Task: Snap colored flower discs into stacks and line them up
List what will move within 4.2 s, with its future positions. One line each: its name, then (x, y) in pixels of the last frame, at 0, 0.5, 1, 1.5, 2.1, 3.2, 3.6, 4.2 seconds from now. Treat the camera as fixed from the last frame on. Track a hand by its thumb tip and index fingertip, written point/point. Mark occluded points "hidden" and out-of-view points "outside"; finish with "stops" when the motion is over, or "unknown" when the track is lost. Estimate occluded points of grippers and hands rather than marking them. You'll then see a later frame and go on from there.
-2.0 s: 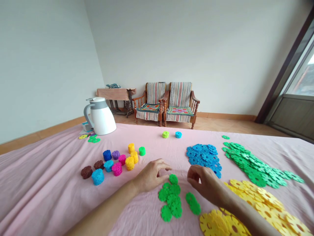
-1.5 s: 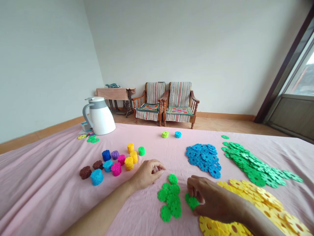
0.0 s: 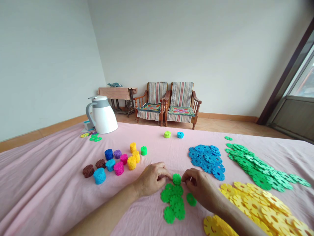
green flower disc: (191, 199) (187, 190) (177, 178) (177, 179) (177, 179) (177, 179) (177, 179) hidden
green flower disc: (177, 191) (177, 191) (177, 191) (177, 191) (177, 191) (177, 191) (177, 194) (180, 175)
left hand: (163, 179)/(175, 182) (161, 178)/(173, 180) (161, 178)/(173, 183) (161, 182)/(172, 190) (162, 183)/(176, 188) (161, 180)/(174, 182) (161, 176)/(170, 179) (160, 176)/(171, 178)
right hand: (191, 183)/(184, 186) (192, 189)/(190, 188) (185, 177)/(184, 178) (191, 188)/(184, 191) (191, 186)/(178, 170) (191, 184)/(182, 180) (188, 202)/(176, 199) (182, 180)/(179, 178)

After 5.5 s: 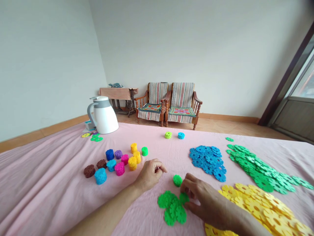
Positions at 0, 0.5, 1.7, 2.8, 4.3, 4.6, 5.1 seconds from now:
green flower disc: (184, 198) (193, 176) (194, 175) (191, 175) (178, 178) stops
green flower disc: (181, 216) (181, 216) (181, 216) (181, 216) (181, 216) (181, 216) (184, 188)
right hand: (192, 204)/(185, 199) (195, 174)/(190, 173) (197, 180)/(190, 171) (194, 180)/(193, 176) (184, 191)/(184, 193) (185, 227)/(185, 212) (187, 194)/(186, 191)

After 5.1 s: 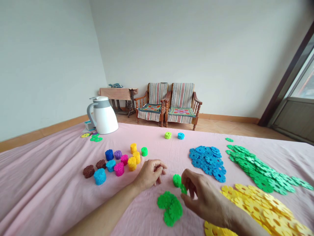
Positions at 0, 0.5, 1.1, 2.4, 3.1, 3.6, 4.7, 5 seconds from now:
green flower disc: (184, 189) (181, 174) (178, 177) (177, 179) (177, 179) hidden hidden hidden
green flower disc: (162, 202) (162, 202) (162, 202) (162, 202) (166, 179) (178, 175) (178, 179) (178, 179)
left hand: (164, 169)/(167, 170) (163, 169)/(167, 170) (163, 168)/(167, 170) (163, 213)/(165, 193) (166, 187)/(169, 178) (177, 181)/(183, 175) (176, 187)/(184, 168) (175, 187)/(185, 171)
right hand: (187, 194)/(185, 192) (183, 178)/(182, 171) (181, 182)/(179, 176) (195, 173)/(190, 165) (195, 172)/(189, 167) (194, 174)/(189, 170) stops

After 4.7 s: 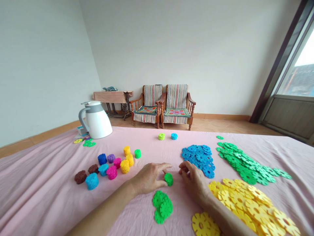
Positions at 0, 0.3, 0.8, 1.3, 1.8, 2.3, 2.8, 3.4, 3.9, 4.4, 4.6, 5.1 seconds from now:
green flower disc: (157, 201) (157, 201) (158, 200) (162, 182) (169, 175) (169, 178) (169, 178) (169, 178) hidden hidden hidden hidden
green flower disc: (166, 209) (166, 209) (166, 209) (166, 209) (166, 209) (166, 209) (167, 211) (171, 214) (169, 176) stops
left hand: (167, 186)/(175, 167) (166, 187)/(176, 170) (155, 213)/(160, 195) (158, 191)/(164, 183) (167, 183)/(171, 174) (168, 184)/(170, 174) (164, 228)/(172, 209) (169, 226)/(175, 212) (167, 182)/(169, 175) (168, 184)/(171, 174) (170, 192)/(170, 185) (165, 221)/(173, 210)

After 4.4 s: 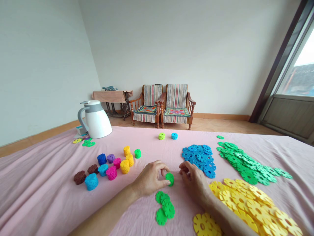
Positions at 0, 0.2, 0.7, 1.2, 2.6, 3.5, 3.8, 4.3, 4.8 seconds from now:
green flower disc: (169, 210) (169, 210) (169, 210) (169, 173) (169, 176) hidden hidden hidden hidden
green flower disc: hidden hidden hidden (166, 207) (168, 209) (169, 181) (169, 175) stops
left hand: (168, 184)/(171, 174) (171, 192)/(170, 185) (166, 222)/(174, 210) (167, 180)/(169, 172) (161, 214)/(171, 207) (167, 191)/(171, 181) (166, 181)/(169, 173) (166, 182)/(171, 174) (161, 211)/(168, 199)

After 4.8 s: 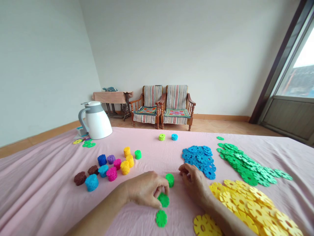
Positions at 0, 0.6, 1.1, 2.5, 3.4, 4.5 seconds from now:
green flower disc: (164, 201) (166, 177) (169, 178) hidden hidden hidden
green flower disc: (160, 198) (160, 198) (160, 198) (167, 173) (169, 177) (169, 177)
green flower disc: (161, 218) (161, 218) (161, 218) (161, 218) (161, 219) (162, 176)
left hand: (161, 213)/(168, 200) (163, 183)/(168, 175) (166, 183)/(172, 176) (164, 179)/(169, 173) (159, 224)/(164, 209) (160, 182)/(164, 176)

